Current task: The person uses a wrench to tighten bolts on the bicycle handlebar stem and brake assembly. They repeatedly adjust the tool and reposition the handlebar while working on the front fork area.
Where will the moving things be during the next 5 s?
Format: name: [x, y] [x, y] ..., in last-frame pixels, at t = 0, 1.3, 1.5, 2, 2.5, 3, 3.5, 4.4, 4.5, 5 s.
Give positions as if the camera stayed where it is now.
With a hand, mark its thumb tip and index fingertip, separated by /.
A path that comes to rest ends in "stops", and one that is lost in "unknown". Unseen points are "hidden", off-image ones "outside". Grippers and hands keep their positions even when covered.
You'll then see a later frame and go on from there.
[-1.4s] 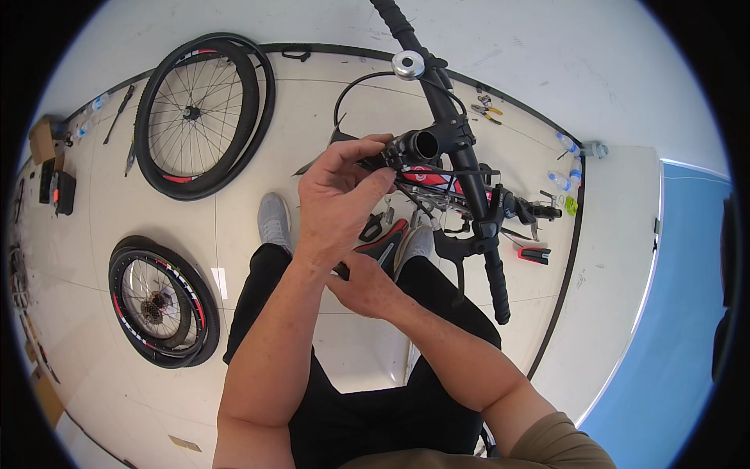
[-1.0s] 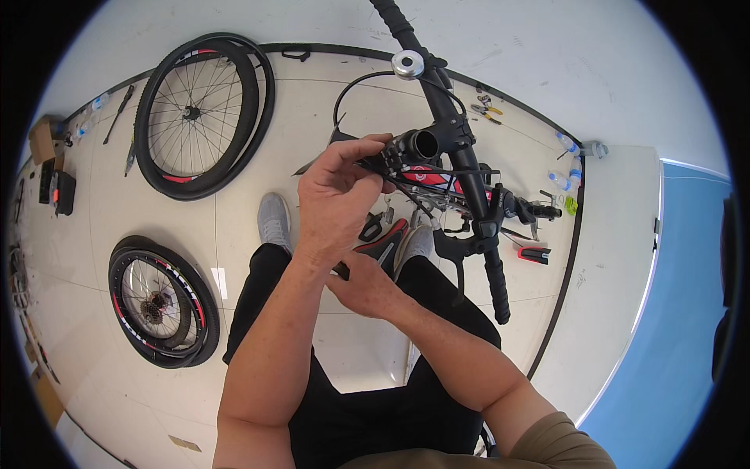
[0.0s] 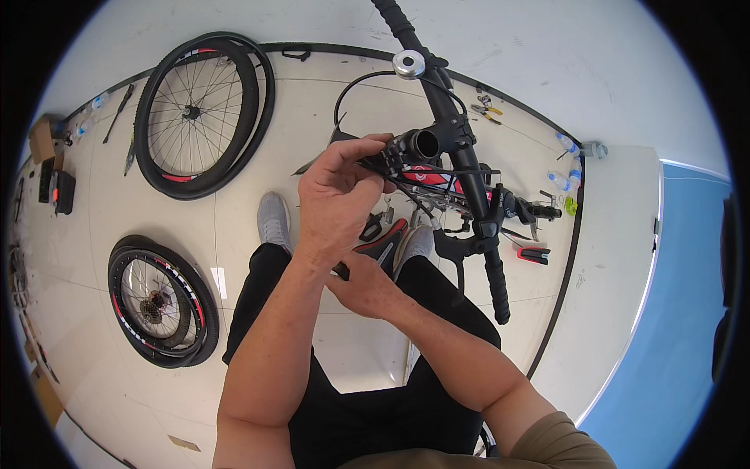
small stem bolt: [394, 170] [394, 170] [394, 171] [395, 169] [393, 172] [402, 166] [413, 165] [393, 172] stops
left hand: [380, 176]/[384, 145] [382, 179]/[384, 147] [381, 179]/[383, 145] [393, 179]/[385, 146] [396, 180]/[383, 147] [400, 174]/[390, 145] [405, 177]/[395, 149] [388, 179]/[382, 147] stops

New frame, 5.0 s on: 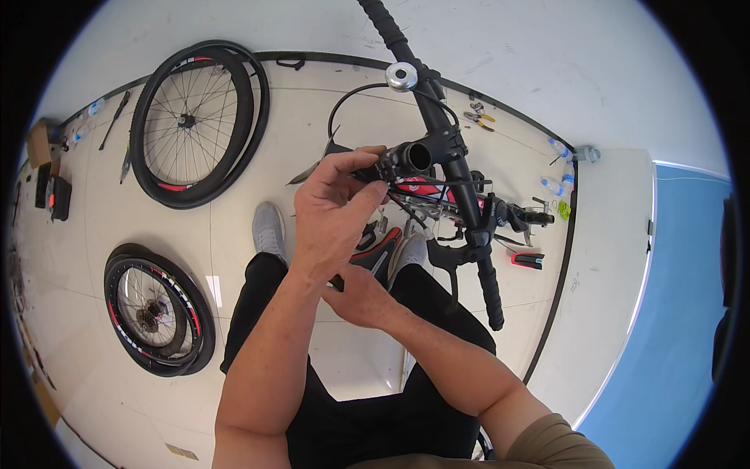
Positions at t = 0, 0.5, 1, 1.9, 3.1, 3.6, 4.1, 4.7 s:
adjustable wrench: [337, 283] [338, 283] [338, 282] [338, 281] [347, 264] [361, 259] [399, 255] [390, 242]
left hand: [380, 186]/[377, 159] [376, 186]/[376, 157] [381, 186]/[376, 158] [380, 185]/[376, 158] [375, 172]/[380, 158] [373, 165]/[380, 155] [370, 160]/[381, 152] [367, 164]/[377, 156]
right hand: [324, 288]/[332, 279] [324, 289]/[333, 280] [325, 287]/[334, 278] [325, 288]/[333, 279] [337, 252]/[340, 267] [355, 263]/[356, 277] [393, 239]/[389, 256] [380, 239]/[378, 241]

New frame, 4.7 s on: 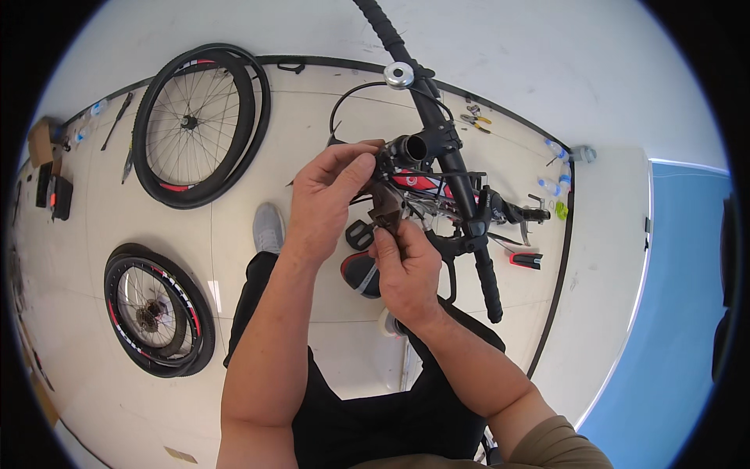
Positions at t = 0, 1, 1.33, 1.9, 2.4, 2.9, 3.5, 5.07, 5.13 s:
adjustable wrench: [389, 234] [390, 232] [384, 238] [388, 234] [386, 234] [386, 248] [388, 244] [354, 329] [355, 328]
left hand: [367, 158]/[376, 151] [366, 156]/[379, 150] [366, 164]/[377, 151] [368, 167]/[378, 152] [369, 166]/[379, 151] [367, 166]/[378, 151] [380, 177]/[378, 150] [374, 183]/[359, 162] [382, 192]/[367, 175]
right hand: [380, 232]/[377, 234] [383, 224]/[377, 230] [382, 216]/[374, 225] [382, 211]/[375, 219] [382, 214]/[377, 218] [400, 208]/[370, 219] [386, 219]/[373, 224] [325, 275]/[331, 279] [327, 275]/[330, 280]

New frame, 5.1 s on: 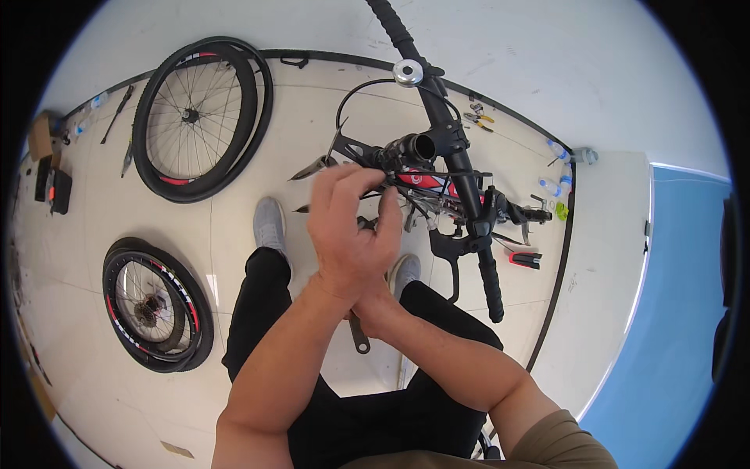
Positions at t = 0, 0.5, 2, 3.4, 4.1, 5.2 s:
adjustable wrench: [355, 326] [359, 325] [390, 308] [391, 304] [369, 323] [361, 323]
left hand: [386, 189]/[372, 172] [393, 175]/[394, 181] [418, 169]/[414, 174] [417, 171]/[414, 176] [397, 180]/[397, 182] [392, 180]/[385, 181]
right hand: [328, 272]/[331, 277] [330, 270]/[336, 274] [366, 252]/[354, 255] [368, 252]/[359, 252] [349, 261]/[344, 262] [338, 260]/[341, 270]

